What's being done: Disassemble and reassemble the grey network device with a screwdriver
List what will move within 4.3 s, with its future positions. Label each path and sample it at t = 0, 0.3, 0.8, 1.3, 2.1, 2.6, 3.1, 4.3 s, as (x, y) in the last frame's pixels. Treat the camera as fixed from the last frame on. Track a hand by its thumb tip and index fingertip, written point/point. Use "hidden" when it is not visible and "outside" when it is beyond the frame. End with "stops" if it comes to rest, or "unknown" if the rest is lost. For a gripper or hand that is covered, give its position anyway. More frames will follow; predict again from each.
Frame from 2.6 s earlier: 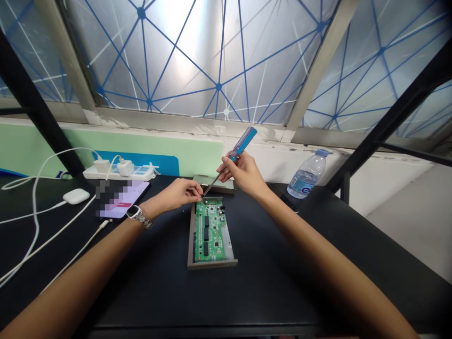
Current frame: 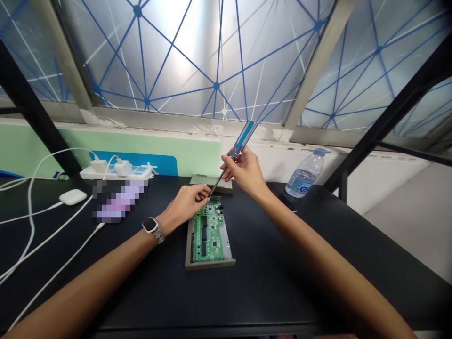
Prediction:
blue-handled screwdriver: (234, 155) (235, 154) (234, 157) (227, 162) (223, 164) (214, 162) stops
grey network device chassis with circuit board: (209, 234) (209, 234) (210, 234) (226, 235) stops
left hand: (209, 199)/(211, 195) (211, 199)/(213, 195) (197, 202)/(195, 201) (210, 203)/(207, 202) (209, 202)/(207, 202) (218, 192)/(212, 193) (215, 190)/(215, 196) (215, 188)/(213, 189)
right hand: (223, 156)/(229, 156) (224, 155)/(231, 154) (224, 156)/(230, 157) (216, 161)/(222, 163) (213, 167)/(218, 166) (206, 167)/(213, 166) (203, 173)/(207, 174) (204, 175)/(214, 177)

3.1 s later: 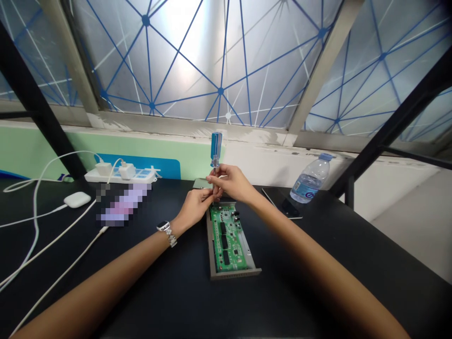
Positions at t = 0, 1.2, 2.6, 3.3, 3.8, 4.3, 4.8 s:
right hand: (207, 178)/(212, 179) (209, 180)/(219, 182) (210, 181)/(221, 180) (213, 182)/(212, 183) (210, 180)/(221, 183) (215, 181)/(216, 184) (215, 171)/(217, 169)

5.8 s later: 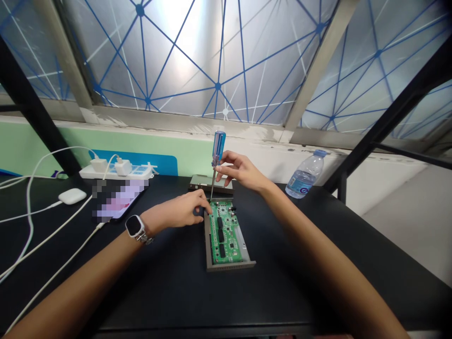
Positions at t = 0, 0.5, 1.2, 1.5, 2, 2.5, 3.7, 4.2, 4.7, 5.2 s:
blue-handled screwdriver: (215, 166) (218, 165) (219, 163) (218, 162) (232, 150) (261, 222) (246, 195) stops
grey network device chassis with circuit board: (227, 236) (227, 236) (227, 236) (228, 236) (227, 235) (228, 235) (216, 223) (208, 202) (204, 208) (205, 208)
grey metal device cover: (211, 184) (211, 184) (211, 184) (211, 184) (211, 184) (211, 184) (220, 164) (239, 191) (223, 205) (224, 205)
left hand: (201, 218)/(212, 216) (198, 211)/(205, 206) (203, 208)/(196, 206) (216, 215)/(200, 221) (214, 214)/(200, 224) (211, 214)/(201, 223) (206, 200)/(201, 200) (199, 182)/(191, 183) (206, 188)/(198, 187) (208, 190)/(199, 188)
right hand: (217, 170)/(221, 165) (218, 167)/(224, 162) (217, 166)/(223, 161) (217, 167)/(222, 160) (230, 149)/(237, 148) (250, 209)/(248, 196) (225, 174)/(227, 170) (250, 183)/(240, 187) (239, 197)/(227, 196) (238, 197)/(227, 196)

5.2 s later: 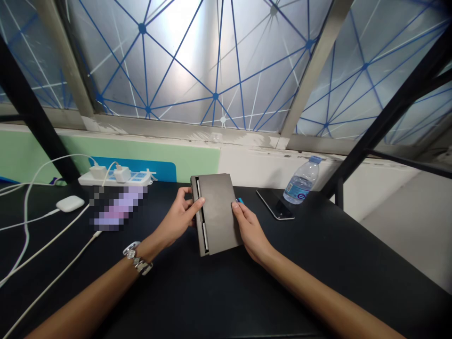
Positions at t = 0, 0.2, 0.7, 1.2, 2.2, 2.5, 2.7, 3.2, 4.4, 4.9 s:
blue-handled screwdriver: (241, 202) (241, 202) (241, 202) (241, 202) (241, 202) (241, 202) (241, 202) (241, 202) (267, 200) (269, 202)
grey network device chassis with circuit board: (202, 216) (203, 216) (197, 221) (200, 223) (207, 204) (208, 207) stops
grey metal device cover: (220, 213) (221, 214) (216, 217) (216, 219) (207, 206) (208, 211) stops
left hand: (205, 198)/(197, 195) (208, 200)/(199, 195) (210, 206)/(201, 190) (208, 203)/(203, 189) (190, 219)/(190, 221) (178, 209)/(177, 211) (192, 204)/(193, 208) (199, 214)/(202, 218) (206, 204)/(207, 206) (205, 203)/(207, 205)
right hand: (235, 204)/(224, 203) (234, 204)/(224, 204) (230, 207)/(222, 211) (226, 212)/(218, 202) (234, 221)/(217, 201) (234, 220)/(214, 205) (229, 222)/(210, 209) (233, 216)/(227, 206) (253, 198)/(253, 200) (251, 200)/(250, 202)

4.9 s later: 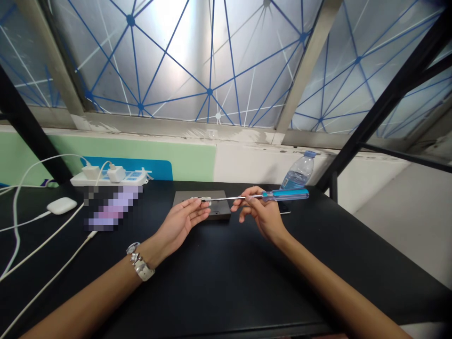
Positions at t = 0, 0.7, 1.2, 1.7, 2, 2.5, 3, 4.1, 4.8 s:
blue-handled screwdriver: (263, 196) (262, 174) (224, 172) (226, 172) (226, 172) (223, 170) (227, 172) (223, 171) (223, 172)
left hand: (201, 200)/(202, 202) (220, 206)/(219, 208) (218, 209)/(218, 210) (218, 209)/(219, 212) (217, 209)/(219, 213) (222, 204)/(219, 201) (222, 202)/(226, 205) (220, 204)/(226, 205) (223, 204)/(220, 205)
right hand: (245, 195)/(245, 197) (242, 182)/(240, 190) (217, 185)/(224, 194) (218, 190)/(216, 190) (222, 193)/(214, 190) (216, 190)/(224, 191) (218, 193)/(213, 186) (219, 192)/(213, 188) (213, 189)/(222, 189)

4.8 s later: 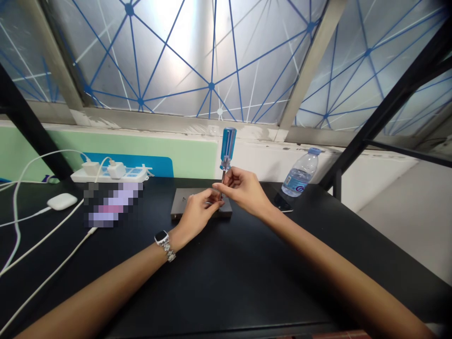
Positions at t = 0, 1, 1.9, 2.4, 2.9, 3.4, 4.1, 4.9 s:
blue-handled screwdriver: (225, 168) (226, 167) (226, 167) (226, 168) (227, 168) (226, 168) (267, 172) (268, 181)
left hand: (224, 202)/(222, 203) (224, 202)/(223, 202) (222, 203)/(224, 203) (224, 203)/(223, 201) (221, 202)/(227, 203) (210, 215)/(216, 214) (213, 219)/(220, 215) (229, 202)/(223, 192)
right hand: (215, 186)/(224, 186) (214, 187)/(226, 189) (217, 186)/(223, 186) (219, 188)/(226, 188) (220, 189)/(216, 186) (216, 187)/(227, 190) (250, 182)/(255, 188) (259, 185)/(256, 190)

